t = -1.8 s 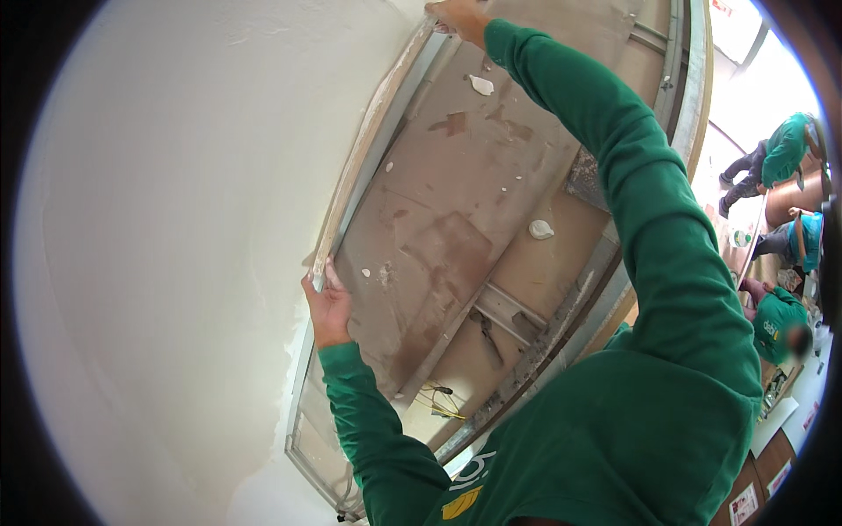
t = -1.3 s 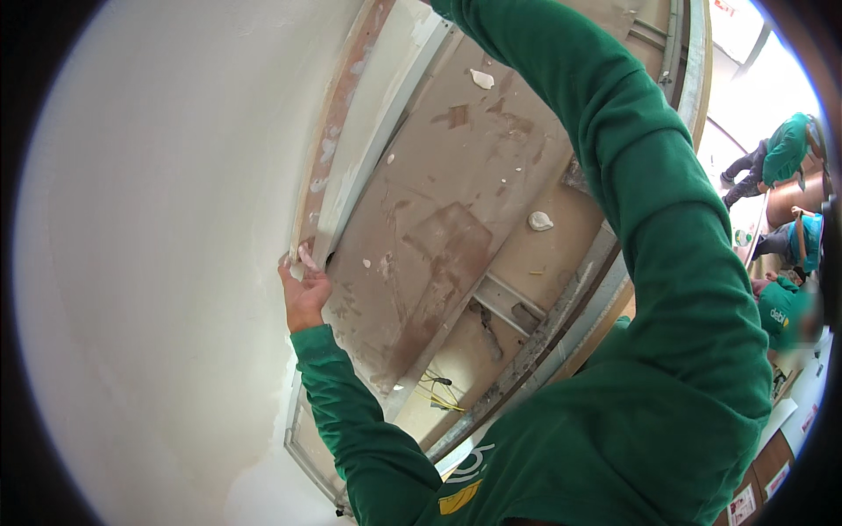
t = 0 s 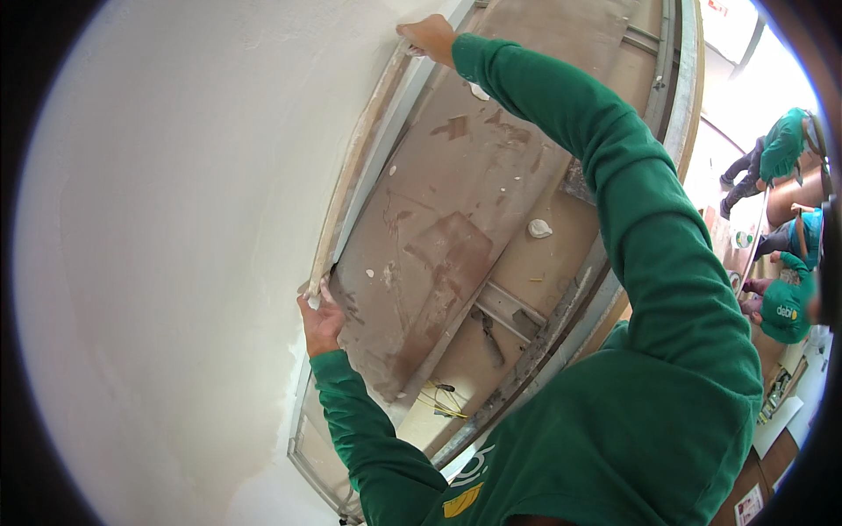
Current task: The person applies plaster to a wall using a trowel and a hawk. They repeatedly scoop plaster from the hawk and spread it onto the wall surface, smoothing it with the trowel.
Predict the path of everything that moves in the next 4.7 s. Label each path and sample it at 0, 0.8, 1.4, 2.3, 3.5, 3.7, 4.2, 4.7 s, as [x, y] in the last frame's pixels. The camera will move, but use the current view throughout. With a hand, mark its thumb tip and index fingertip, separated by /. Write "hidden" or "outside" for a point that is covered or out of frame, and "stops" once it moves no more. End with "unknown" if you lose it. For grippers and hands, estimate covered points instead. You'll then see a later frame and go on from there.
long wooden plastering straightedge: [351, 160] [260, 128] [141, 106] [356, 218] [285, 217] [256, 224] [181, 232] [119, 267]
left hand: [304, 292]/[321, 280] [215, 304]/[233, 283] [132, 350]/[145, 312] [307, 342]/[317, 331] [250, 345]/[265, 333] [230, 357]/[245, 343] [179, 384]/[190, 364] [155, 419]/[161, 393]
right hand: [404, 39]/[407, 35] outside unknown

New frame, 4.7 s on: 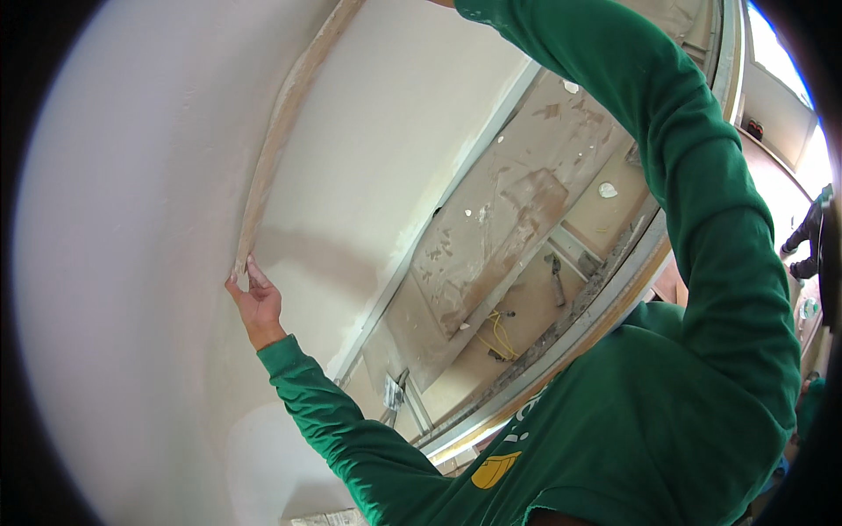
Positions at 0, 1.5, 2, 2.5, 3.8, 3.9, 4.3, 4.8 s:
long wooden plastering straightedge: [279, 125] [494, 121] [476, 129] [429, 104] [312, 29] [413, 51] [590, 235] [544, 326]
left hand: [231, 273]/[247, 258] [419, 222]/[431, 217] [409, 228]/[425, 225] [352, 213]/[370, 210] [216, 279]/[224, 255] [260, 313]/[268, 293] [428, 344]/[437, 333] [412, 406]/[417, 392]
right hand: outside [551, 47]/[550, 41] [521, 46]/[528, 51] [483, 12]/[499, 19] unknown

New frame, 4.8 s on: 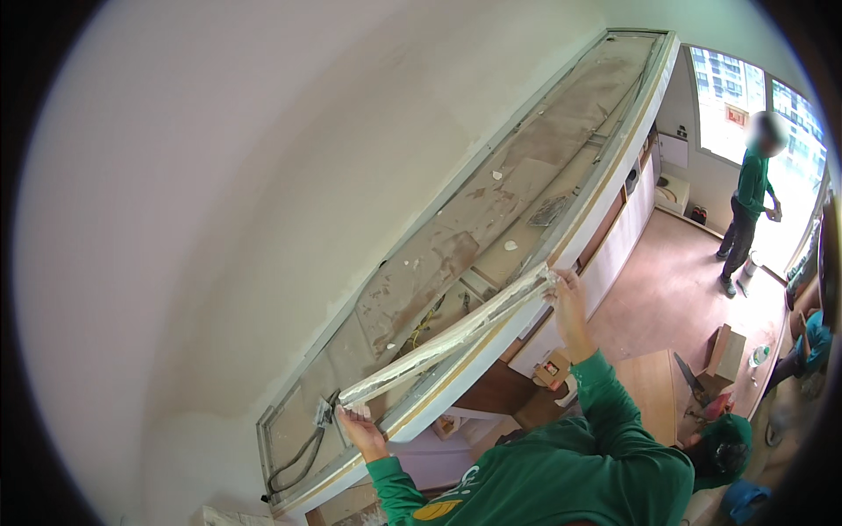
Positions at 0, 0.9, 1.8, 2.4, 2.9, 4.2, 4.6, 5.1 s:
long wooden plastering straightedge: [451, 339] [462, 357] [484, 298] [405, 263] [407, 260] [415, 280] [421, 269] [401, 280]
left hand: [337, 409]/[343, 402] [340, 414]/[349, 409] [349, 342]/[356, 334] [320, 360]/[327, 351] [343, 353]/[349, 342] [345, 348]/[354, 342] [344, 345]/[358, 338] [297, 437]/[309, 431]
right hand: [555, 277]/[550, 273] [565, 318]/[561, 299] [555, 261]/[555, 233] [453, 201]/[446, 191] [469, 192]/[459, 195] [445, 286]/[451, 300] [501, 428]/[493, 435] [477, 452]/[477, 460]

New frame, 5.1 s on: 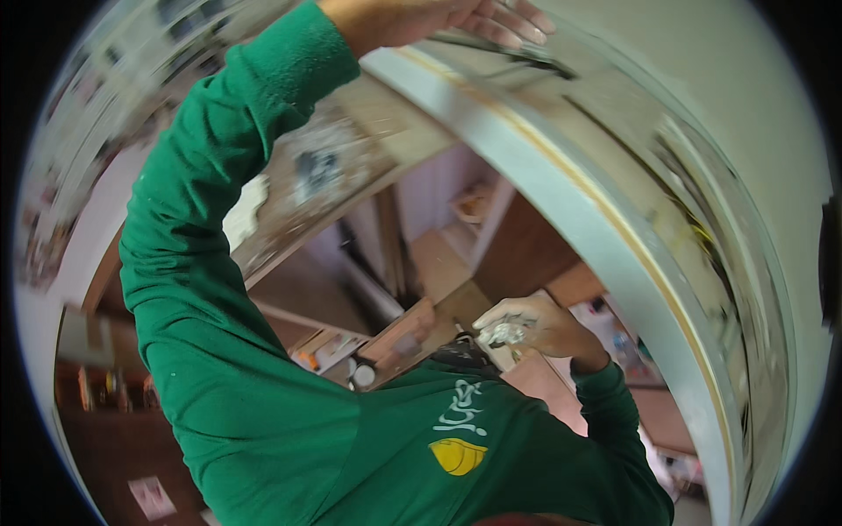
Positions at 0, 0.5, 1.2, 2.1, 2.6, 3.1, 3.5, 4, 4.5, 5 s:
putty knife with yellow handle: hidden [192, 267] [183, 278] outside [645, 39] [625, 31] [630, 39] [639, 39] [645, 49] [670, 55]
blue steel scraper blade: [317, 172] [317, 172] [326, 175] [769, 408] [755, 368] [748, 362] [742, 326] [761, 293] hidden hidden
left hand: outside/[541, 7] [183, 235]/[169, 261] [202, 287]/[184, 287] [509, 15]/[496, 36] [632, 54]/[620, 55] [617, 48]/[609, 50] [623, 57]/[614, 56] [628, 60]/[616, 63] [631, 66]/[616, 66] [651, 73]/[634, 72]
right hand: [502, 333]/[482, 327] [346, 187]/[349, 157] [335, 180]/[343, 153] [755, 430]/[766, 405] [763, 381]/[759, 379] [757, 368]/[754, 367] [754, 329]/[749, 329] [769, 299]/[764, 289] unknown

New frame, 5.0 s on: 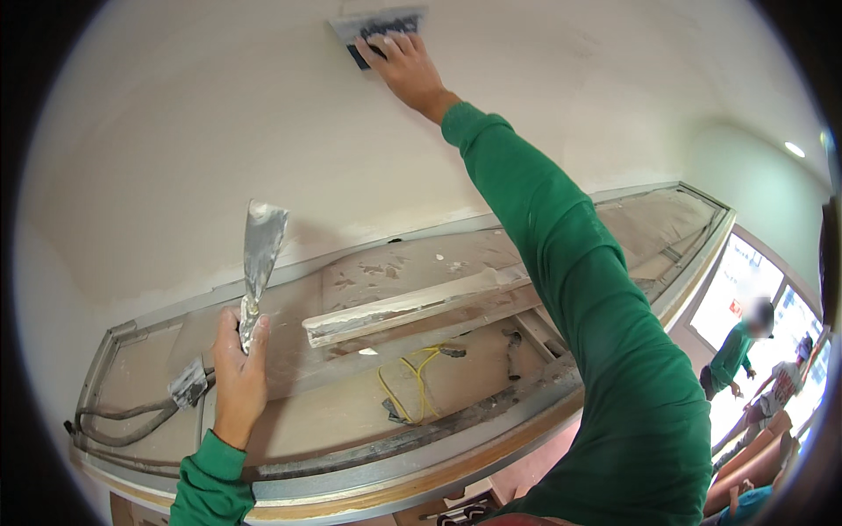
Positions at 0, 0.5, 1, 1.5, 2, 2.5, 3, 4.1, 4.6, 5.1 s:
putty knife with yellow handle: [258, 270] [253, 266] [247, 268] [255, 301] [259, 305] [269, 305] [361, 314] [285, 229] [273, 245] [246, 263]
blue steel scraper blade: [378, 36] [403, 73] [380, 116] [539, 245] [548, 276] [486, 295] [455, 212] [430, 263] [378, 182] [334, 32]
left hand: [262, 319]/[254, 332] [259, 319]/[255, 334] [252, 318]/[246, 329] [254, 343]/[246, 334] [263, 340]/[254, 336] [278, 340]/[268, 341] [360, 354]/[345, 348] [330, 315]/[302, 278] [253, 294]/[262, 241] [239, 318]/[230, 267]
right hand: [384, 65]/[360, 44] [404, 99]/[383, 74] [391, 135]/[367, 120] [553, 226]/[539, 224] [561, 262]/[553, 263] [497, 274]/[485, 277] [484, 204]/[470, 190] [461, 235]/[443, 238] [419, 158]/[397, 160] [352, 53]/[322, 24]

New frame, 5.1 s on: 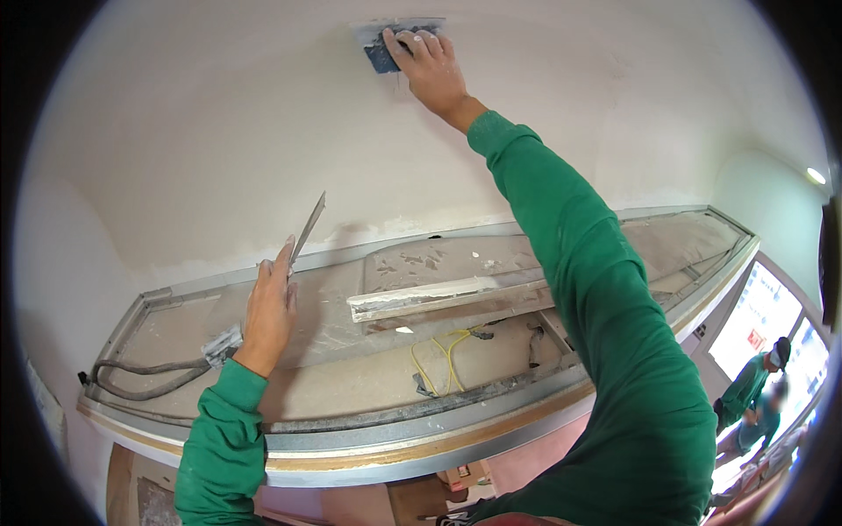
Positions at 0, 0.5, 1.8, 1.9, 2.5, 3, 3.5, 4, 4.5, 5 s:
putty knife with yellow handle: [304, 237] [301, 241] [420, 189] [419, 177] [374, 239] [291, 244] [272, 220] [282, 264] [280, 317] [307, 324]
blue steel scraper blade: [399, 43] [398, 133] [553, 185] [545, 197] [626, 120] [613, 84] [603, 162] [587, 268] [524, 296] [484, 300]
left hand: [289, 287]/[290, 238] [294, 286]/[289, 246] [441, 244]/[425, 244] [441, 227]/[432, 226] [344, 267]/[375, 215] [297, 248]/[294, 213] [292, 244]/[278, 239] [287, 285]/[277, 291] [267, 355]/[267, 337] [284, 353]/[289, 338]
right hand: [413, 63]/[389, 36] [412, 147]/[392, 124] [572, 192]/[559, 180] [567, 193]/[551, 189] [625, 131]/[619, 120] [605, 104]/[613, 85] [618, 174]/[614, 162] [599, 263]/[590, 255] [542, 282]/[532, 273] [497, 285]/[486, 276]

